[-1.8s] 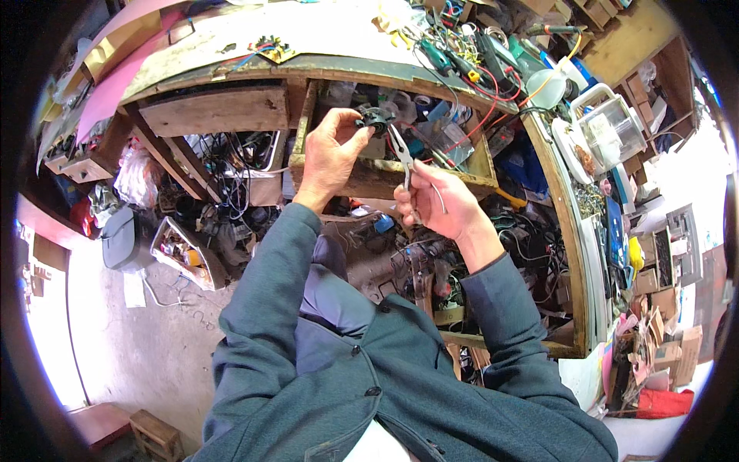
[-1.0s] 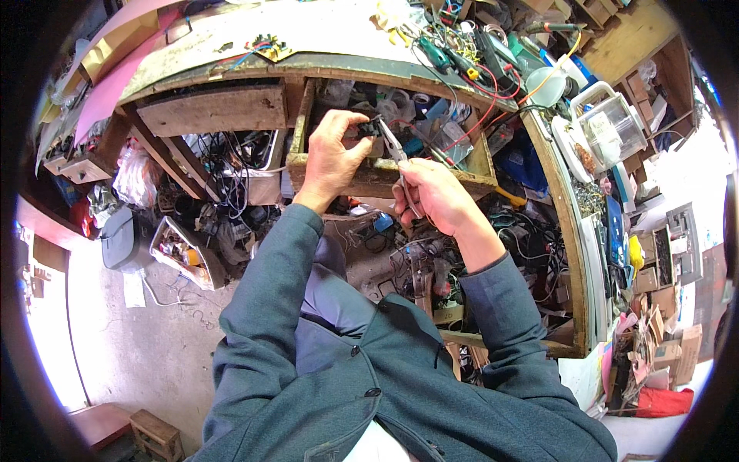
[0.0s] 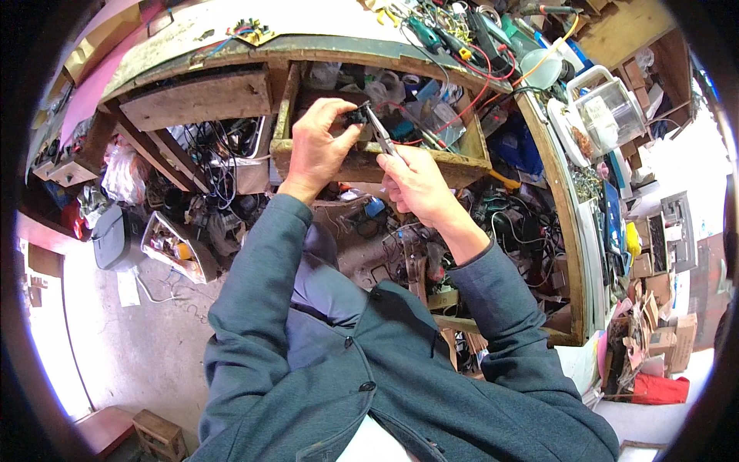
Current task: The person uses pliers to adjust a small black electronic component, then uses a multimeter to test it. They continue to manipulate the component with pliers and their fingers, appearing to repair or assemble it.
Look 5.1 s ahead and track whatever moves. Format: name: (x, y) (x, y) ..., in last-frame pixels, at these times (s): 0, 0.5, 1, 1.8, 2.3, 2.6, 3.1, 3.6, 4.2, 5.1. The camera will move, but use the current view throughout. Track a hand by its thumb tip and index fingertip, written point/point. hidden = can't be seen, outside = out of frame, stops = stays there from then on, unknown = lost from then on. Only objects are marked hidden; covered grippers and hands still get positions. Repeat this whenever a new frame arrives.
small black electronic component: (356, 115) (357, 115) (357, 104) (347, 94) (346, 96) (348, 97) (351, 99) (352, 101) (352, 99) (336, 99)
metal needle-nose pliers: (386, 141) (388, 141) (389, 134) (380, 128) (378, 127) (380, 129) (377, 129) (378, 128) (379, 128) (375, 123)
left hand: (357, 126)/(353, 108) (358, 125)/(354, 107) (362, 118)/(342, 85) (352, 106)/(342, 90) (356, 110)/(345, 95) (358, 112)/(348, 96) (354, 113)/(351, 95) (354, 115)/(349, 96) (356, 113)/(348, 96) (347, 111)/(333, 92)
right hand: (379, 157)/(387, 173) (384, 156)/(394, 170) (387, 149)/(398, 164) (390, 140)/(387, 158) (384, 140)/(383, 157) (386, 143)/(386, 158) (379, 144)/(384, 161) (379, 144)/(385, 163) (378, 145)/(385, 163) (383, 148)/(399, 158)

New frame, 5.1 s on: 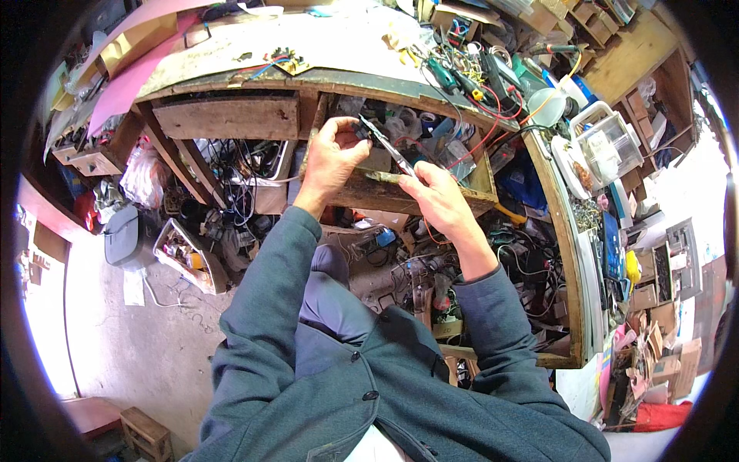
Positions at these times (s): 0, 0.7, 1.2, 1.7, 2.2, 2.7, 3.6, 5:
metal needle-nose pliers: (396, 156) (393, 155) (394, 150) (390, 152) (394, 151) (394, 157) (384, 146) (384, 148)
left hand: (371, 144)/(359, 125) (372, 141)/(361, 130) (370, 138)/(358, 128) (368, 136)/(355, 125) (368, 139)/(358, 127) (368, 142)/(356, 131) (346, 123)/(347, 117) (351, 130)/(345, 116)
right hand: (401, 180)/(415, 189) (399, 175)/(406, 189) (402, 169)/(406, 181) (396, 169)/(402, 187) (400, 170)/(411, 187) (393, 175)/(400, 188) (389, 169)/(402, 184) (390, 171)/(402, 181)

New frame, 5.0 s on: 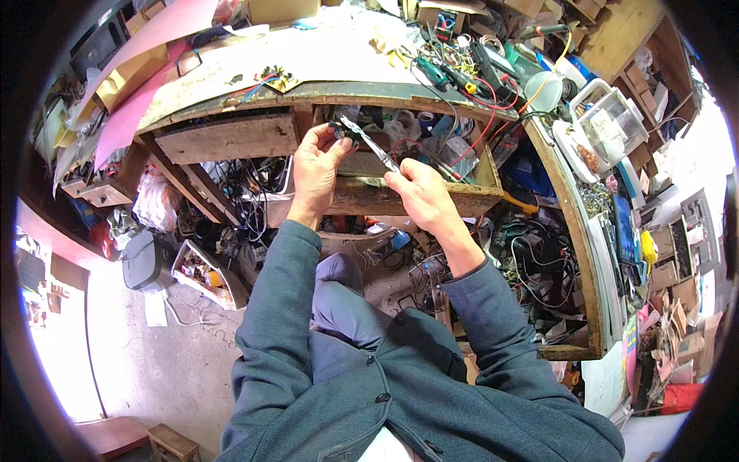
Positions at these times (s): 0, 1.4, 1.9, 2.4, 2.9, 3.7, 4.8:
small black electronic component: (345, 133) (345, 130) (352, 139) (362, 134) (353, 133) (351, 128) (339, 127)
left hand: (347, 139)/(340, 126) (355, 141)/(337, 125) (362, 150)/(346, 128) (368, 151)/(355, 127) (356, 136)/(354, 130) (350, 134)/(347, 127) (325, 127)/(326, 114)
right hand: (389, 175)/(404, 185) (391, 173)/(407, 180) (385, 173)/(396, 186) (388, 169)/(394, 181) (383, 171)/(394, 186) (383, 161)/(389, 175) (383, 173)/(397, 184)

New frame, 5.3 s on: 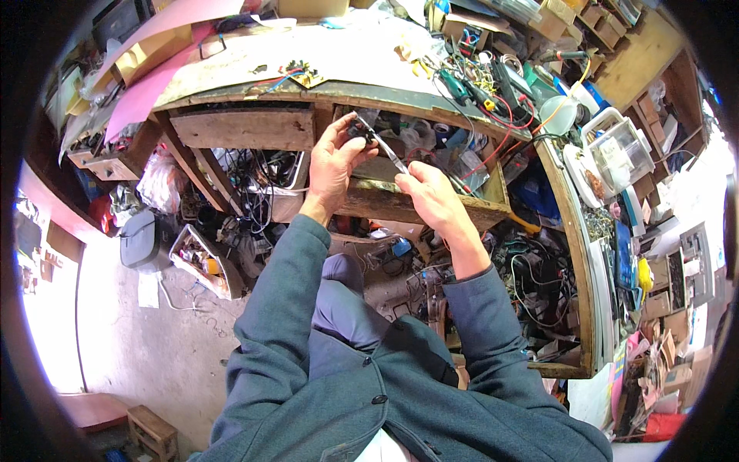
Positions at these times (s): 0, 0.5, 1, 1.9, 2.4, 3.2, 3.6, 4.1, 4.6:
small black electronic component: (359, 131) (365, 133) (363, 131) (371, 139) (367, 139) (368, 136) (375, 140) (380, 145) (331, 187)
metal needle-nose pliers: (393, 156) (393, 154) (394, 156) (388, 119) (407, 58) (427, 80) stops
left hand: (358, 134)/(357, 115) (367, 138)/(361, 118) (366, 137)/(358, 116) (368, 145)/(372, 128) (364, 141)/(359, 123) (363, 138)/(365, 126) (370, 144)/(369, 127) (376, 159)/(375, 132) (322, 194)/(322, 173)
right hand: (400, 177)/(413, 188) (394, 170)/(405, 183) (396, 177)/(407, 185) (381, 145)/(391, 138) (391, 69)/(399, 69) (425, 85)/(431, 82) (394, 136)/(394, 131) (395, 145)/(398, 143) (369, 185)/(373, 185)

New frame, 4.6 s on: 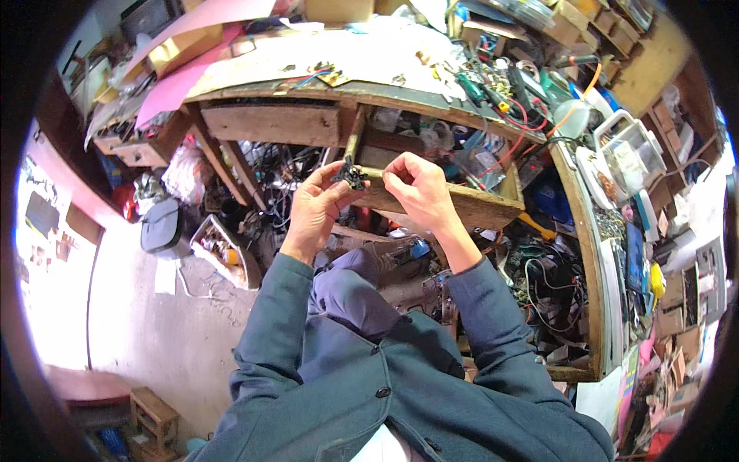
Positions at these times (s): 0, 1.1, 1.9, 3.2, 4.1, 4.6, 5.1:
small black electronic component: (351, 177) (326, 241) (331, 241) (337, 241) (334, 239) (337, 242) (339, 248)
left hand: (342, 183)/(343, 164) (301, 235)/(320, 226) (319, 245)/(331, 237) (339, 260)/(327, 225) (337, 258)/(325, 226) (345, 262)/(329, 230) (348, 267)/(331, 233)
right hand: (386, 177)/(391, 176) (344, 238)/(341, 230) (345, 246)/(347, 241) (353, 249)/(352, 238) (351, 245)/(354, 237) (350, 247)/(350, 240) (352, 251)/(352, 243)

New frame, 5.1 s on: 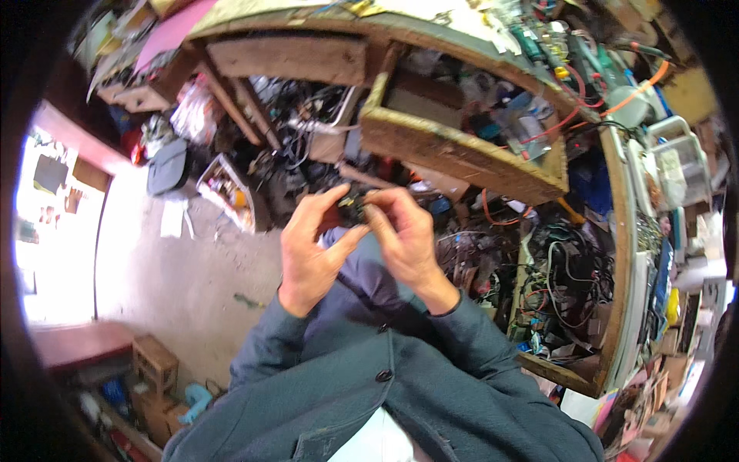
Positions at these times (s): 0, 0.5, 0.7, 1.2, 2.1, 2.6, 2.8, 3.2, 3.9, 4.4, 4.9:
small black electronic component: (353, 207) (355, 152) (380, 133) (403, 87) (383, 88) (372, 87) stops
wooden tool drawer: (468, 121) (468, 121) (469, 122) (472, 135) (455, 132) stops
yellow-handled screwdriver: hidden hidden hidden hidden (464, 161) (464, 161) (464, 161) (464, 161) (460, 156) (469, 144) (477, 133)
left hand: (362, 230)/(345, 188) (359, 179)/(343, 137) (387, 156)/(374, 117) (407, 99)/(395, 76) (387, 104)/(368, 73) (378, 99)/(356, 70) (380, 99)/(358, 71) stops
right hand: (369, 211)/(369, 202) (451, 149)/(461, 134) (439, 150)/(456, 142) (443, 167)/(460, 168) (471, 166)/(463, 161) (459, 170)/(453, 166) (467, 170)/(461, 165) (484, 150)/(472, 144) (469, 167)/(473, 163) (476, 158)/(478, 153) (479, 145)/(482, 138)

